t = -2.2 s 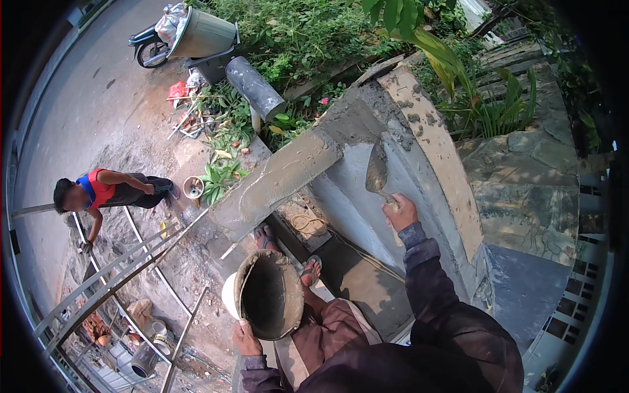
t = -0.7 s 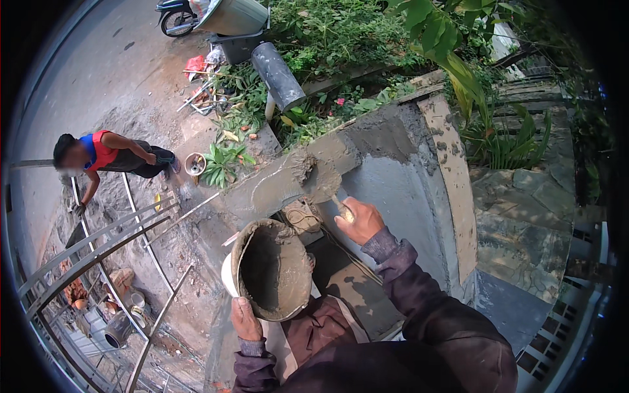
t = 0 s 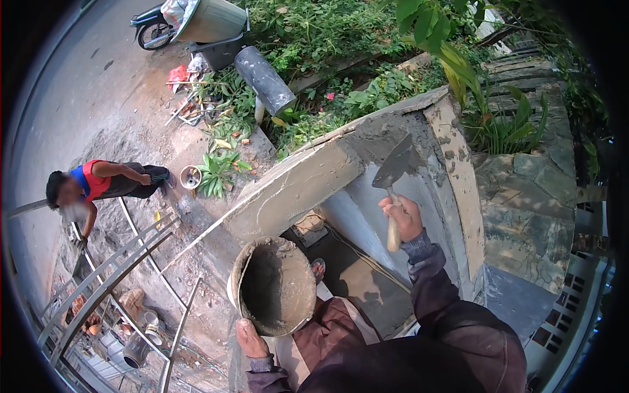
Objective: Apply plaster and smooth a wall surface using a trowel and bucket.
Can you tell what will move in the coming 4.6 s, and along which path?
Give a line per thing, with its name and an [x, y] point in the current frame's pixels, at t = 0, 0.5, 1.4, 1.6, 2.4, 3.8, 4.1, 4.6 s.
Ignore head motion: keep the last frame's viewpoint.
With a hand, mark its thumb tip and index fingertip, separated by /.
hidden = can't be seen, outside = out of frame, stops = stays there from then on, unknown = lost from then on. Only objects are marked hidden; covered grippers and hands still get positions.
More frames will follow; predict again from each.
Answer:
mortar bucket: [273, 286] [276, 293] [299, 299] [301, 303] [313, 311] [508, 236] stops
pointed trowel with wooden handle: [391, 185] [360, 171] [402, 212] [394, 185] [401, 255] [418, 356] [489, 299] [497, 245]
left hand: [244, 321]/[252, 327] [246, 322]/[252, 327] [272, 330]/[273, 333] [275, 331]/[276, 335] [284, 336]/[281, 337] [499, 172]/[484, 174] [454, 203]/[441, 204] [231, 367]/[230, 371]
right hand: [390, 204]/[387, 206] [358, 183]/[368, 180] [396, 235]/[406, 233] [391, 208]/[402, 204] [396, 274]/[397, 275] [415, 369]/[414, 366] [480, 331]/[489, 321] [553, 273]/[562, 268]

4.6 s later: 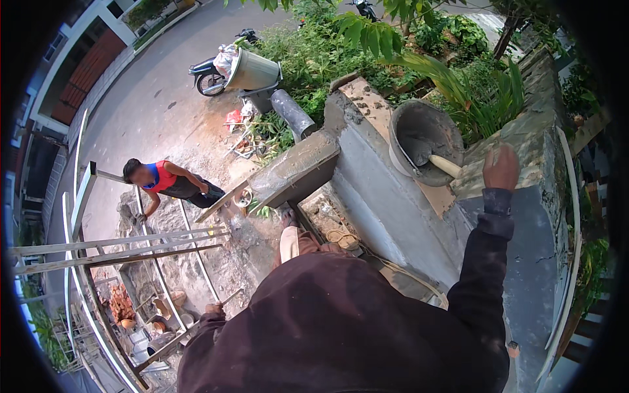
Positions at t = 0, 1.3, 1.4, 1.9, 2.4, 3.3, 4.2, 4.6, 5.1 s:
left hand: [226, 300]/[224, 303] [227, 311]/[227, 319] [235, 313]/[231, 321] [244, 273]/[243, 289] [265, 224]/[263, 234] [368, 142]/[357, 130] [250, 279]/[251, 282] [350, 215]/[344, 202] [420, 186]/[409, 161]
right hand: [497, 154]/[504, 142] [542, 169]/[545, 165] [540, 166]/[544, 161] [545, 177]/[550, 173] [552, 192]/[554, 187] [553, 190]/[555, 185] [543, 168]/[547, 163] [445, 160]/[449, 152] [453, 167]/[452, 162]

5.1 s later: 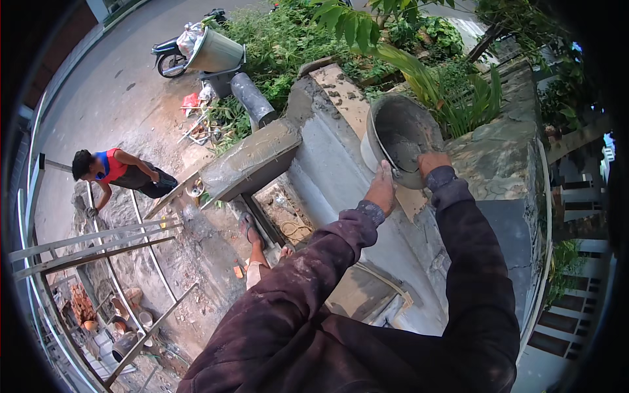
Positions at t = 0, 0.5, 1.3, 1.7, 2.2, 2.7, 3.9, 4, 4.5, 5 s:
pointed trowel with wooden handle: [417, 157] [398, 157] [273, 155] [306, 132] [308, 145] [319, 133] [315, 132] [319, 131] [347, 159] [324, 157]
left hand: [393, 187]/[382, 160] [375, 189]/[378, 163] [218, 334]/[216, 331] [237, 343]/[232, 339] [220, 329]/[218, 326] [214, 321]/[212, 318] [207, 316]/[202, 308] [209, 317]/[203, 307] [222, 321]/[216, 312] [229, 317]/[225, 313]
right hand: [428, 168]/[427, 163] [421, 180]/[419, 165] [291, 170]/[296, 156] [312, 147]/[317, 139] [296, 156]/[303, 156] [306, 144]/[313, 145] [301, 144]/[310, 142] [304, 143]/[312, 143] [331, 173]/[335, 171] [318, 171]/[322, 172]

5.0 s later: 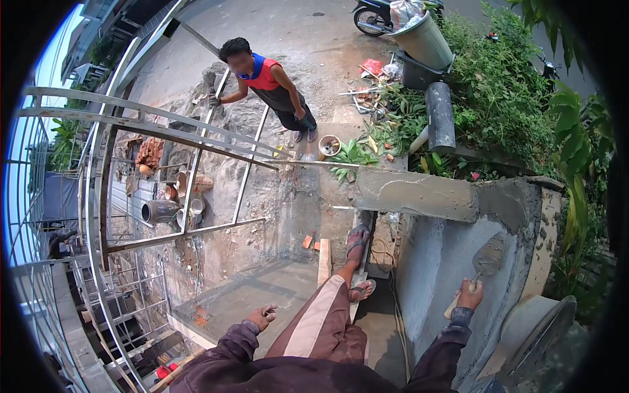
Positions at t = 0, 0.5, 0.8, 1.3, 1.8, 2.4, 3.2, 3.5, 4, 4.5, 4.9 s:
pointed trowel with wooden handle: [482, 269] [475, 265] [481, 236] [495, 261] [470, 229] [462, 236] [503, 240] [498, 278] [514, 221] [514, 236] [516, 262]
left hand: [275, 315]/[274, 307] [270, 313]/[268, 312] [264, 306]/[262, 311] [267, 310]/[266, 305] [267, 313]/[265, 308] [266, 308]/[266, 305] [262, 304]/[261, 298] [267, 312]/[268, 305] [255, 285]/[256, 278] [261, 288]/[262, 275] [262, 296]/[263, 283]
right hand: [467, 279]/[469, 281] [463, 279]/[470, 282] [479, 250]/[486, 249] [487, 280]/[491, 278] [477, 259]/[484, 254] [459, 248]/[463, 248] [488, 240]/[495, 243] [479, 280]/[485, 282] [515, 228]/[505, 229] [516, 248]/[506, 248] [517, 273]/[509, 271]

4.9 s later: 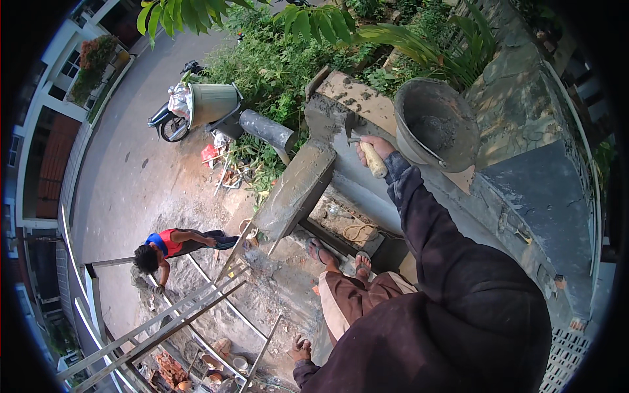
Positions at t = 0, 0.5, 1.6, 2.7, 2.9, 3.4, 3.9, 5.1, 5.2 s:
pointed trowel with wooden handle: [354, 138] [332, 122] [378, 151] [255, 174] [290, 143] [388, 130] [456, 146] [452, 138] [452, 138]
left hand: [307, 341]/[299, 336] [308, 348]/[302, 344] [317, 341]/[310, 336] [329, 343]/[325, 340] [323, 340]/[319, 337] [309, 332]/[304, 326] [290, 337]/[287, 332] [416, 220]/[416, 206] [435, 217]/[439, 204]
right hand: [364, 138]/[359, 146] [336, 120]/[336, 131] [378, 155]/[384, 160] [276, 181]/[276, 165] [304, 137]/[308, 141] [410, 163]/[415, 144] [462, 143]/[464, 134] [402, 349]/[400, 349] [403, 349]/[401, 349]

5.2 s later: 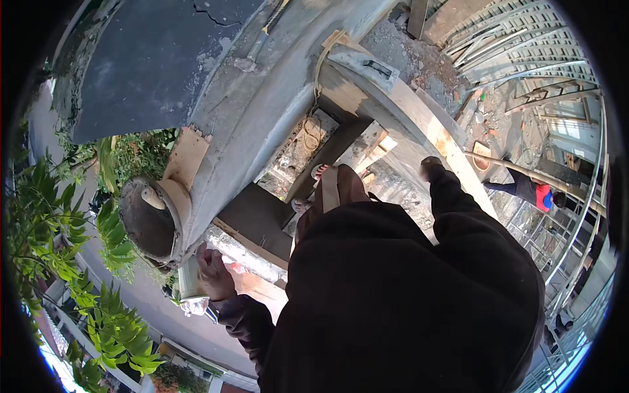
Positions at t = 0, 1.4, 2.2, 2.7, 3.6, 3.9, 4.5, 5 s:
long wooden plastering float: outside outside outside outside [308, 53] [260, 168] [217, 300] [188, 276]
left hand: [216, 251]/[206, 243] [121, 51]/[91, 42] [118, 75]/[91, 48] [119, 72]/[88, 47] [109, 49]/[93, 40] [325, 135]/[296, 123] [244, 252]/[247, 249] [198, 255]/[199, 246]
right hand: [424, 167]/[424, 168] [418, 108]/[418, 106] outside outside [329, 49]/[324, 43] [297, 102]/[293, 92] [207, 144]/[196, 136] [222, 132]/[209, 126]

